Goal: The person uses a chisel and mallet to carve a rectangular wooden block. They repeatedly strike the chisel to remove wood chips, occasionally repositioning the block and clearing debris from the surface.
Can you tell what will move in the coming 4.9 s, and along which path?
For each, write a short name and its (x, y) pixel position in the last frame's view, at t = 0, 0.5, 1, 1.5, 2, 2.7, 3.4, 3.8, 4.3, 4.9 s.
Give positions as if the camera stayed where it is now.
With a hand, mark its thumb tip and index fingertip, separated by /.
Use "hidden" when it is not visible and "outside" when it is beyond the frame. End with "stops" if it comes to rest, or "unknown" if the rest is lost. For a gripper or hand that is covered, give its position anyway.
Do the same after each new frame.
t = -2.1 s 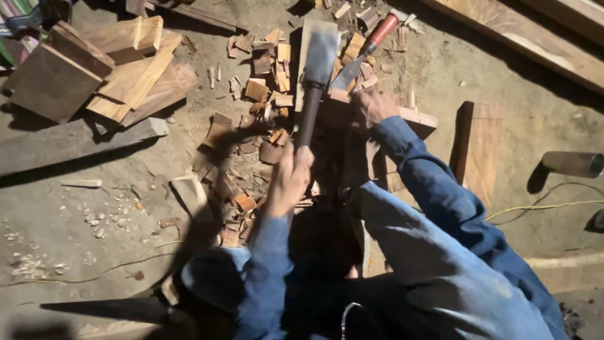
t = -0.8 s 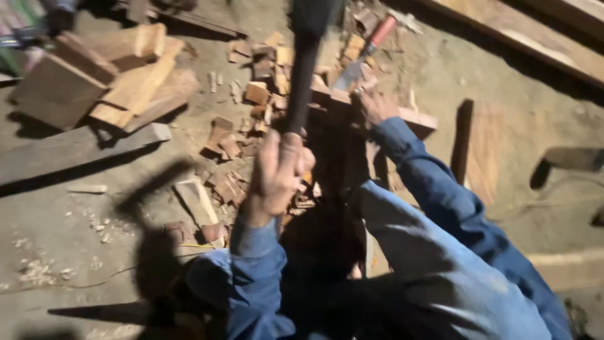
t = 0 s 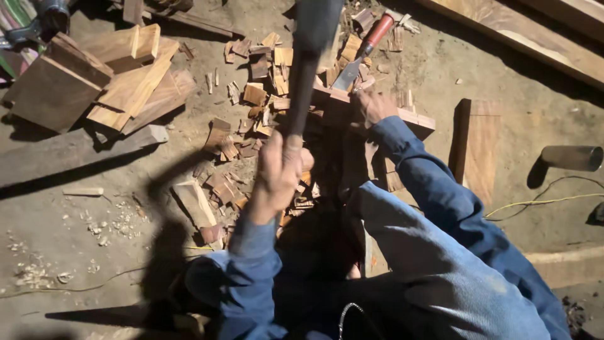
metal adze with dark wooden handle: (303, 83) (293, 74) (288, 67) (301, 81) (282, 133) (269, 175) (302, 112) (294, 98) (296, 106) (283, 92)
left hand: (290, 134)/(296, 150) (284, 143)/(291, 154) (273, 144)/(277, 161) (293, 144)/(294, 162) (274, 174)/(275, 177) (272, 219)/(259, 210) (289, 164)/(299, 164) (285, 153)/(291, 163) (284, 152)/(290, 163) (277, 146)/(290, 151)
right hand: (350, 122)/(356, 89) (353, 124)/(360, 91) (352, 121)/(361, 92) (350, 123)/(357, 90) (344, 114)/(353, 95) (346, 113)/(352, 96) (364, 118)/(353, 90) (352, 106)/(346, 87) (347, 102)/(344, 86) (360, 119)/(348, 87)

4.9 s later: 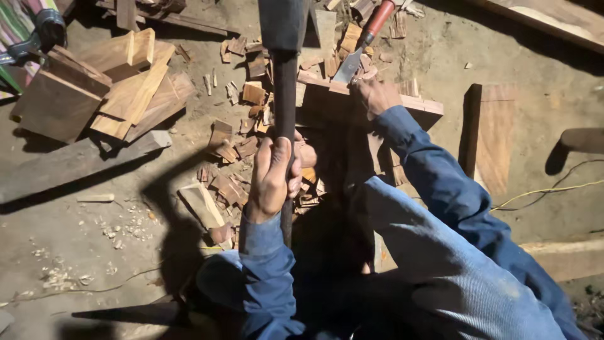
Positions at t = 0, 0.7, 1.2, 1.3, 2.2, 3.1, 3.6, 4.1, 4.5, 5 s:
metal adze with dark wooden handle: (285, 87) (314, 112) (309, 104) (315, 128) (304, 98) (301, 97) (305, 120) (273, 172) (280, 169) (281, 168)
rectangular notched wooden block: (370, 105) (371, 104) (373, 106) (371, 104) (372, 104) (371, 103) (372, 98) (367, 98) (372, 94) (362, 93)
left hand: (282, 142)/(295, 146) (304, 138)/(312, 149) (301, 144)/(312, 153) (309, 147)/(318, 154) (298, 143)/(308, 151) (295, 143)/(306, 150) (299, 158)/(305, 160) (270, 205)/(258, 199) (285, 205)/(270, 196) (287, 201)/(269, 190)
right hand: (368, 107)/(354, 76) (370, 103)/(357, 77) (370, 105)/(359, 77) (368, 101)/(360, 76) (370, 100)/(359, 76) (365, 98)/(359, 76) (362, 85)/(361, 74) (355, 95)/(364, 80) (362, 83)/(365, 64) (371, 95)/(362, 61)

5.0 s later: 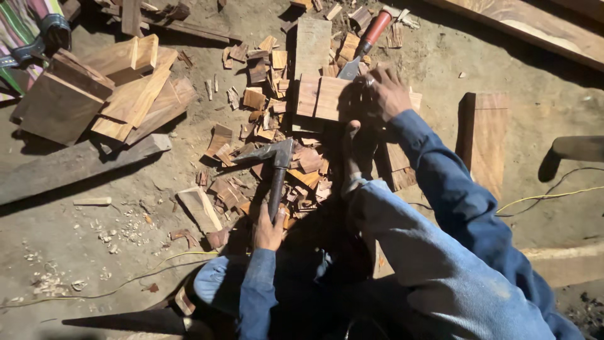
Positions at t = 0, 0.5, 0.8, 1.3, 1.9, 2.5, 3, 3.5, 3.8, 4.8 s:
metal adze with dark wooden handle: (278, 175) (279, 173) (281, 173) (277, 170) (309, 119) (309, 102) (312, 103) (316, 107) (305, 77) (273, 66)
rectangular notched wooden block: (359, 102) (366, 106) (371, 108) (370, 111) (375, 113) stops
left hand: (284, 208)/(266, 197) (285, 207)/(268, 198) (285, 212)/(269, 203) (279, 205)/(268, 201) (307, 156)/(312, 157) (311, 142)/(315, 151) (314, 141)/(316, 154) (314, 139)/(317, 150) (299, 152)/(300, 167) (285, 142)/(295, 151)
right hand: (368, 104)/(359, 71) (363, 92)/(351, 73) (366, 102)/(358, 78) (362, 101)/(352, 82) (366, 105)/(361, 86) (367, 103)/(366, 88) (367, 101)/(365, 84) (363, 108)/(361, 84) (374, 108)/(361, 82) (367, 109)/(364, 80)

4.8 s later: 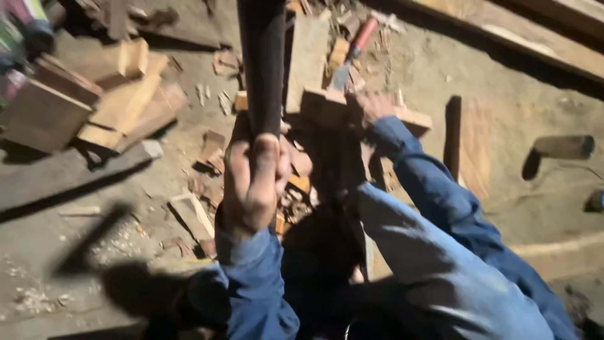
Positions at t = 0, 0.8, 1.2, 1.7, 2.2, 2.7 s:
metal adze with dark wooden handle: (263, 71) (307, 111) (304, 73) (292, 76) (281, 85) (296, 104)
left hand: (277, 146)/(287, 155) (301, 142)/(303, 161) (289, 154)/(289, 173) (279, 146)/(280, 167) (274, 140)/(280, 154) (289, 147)/(291, 163)

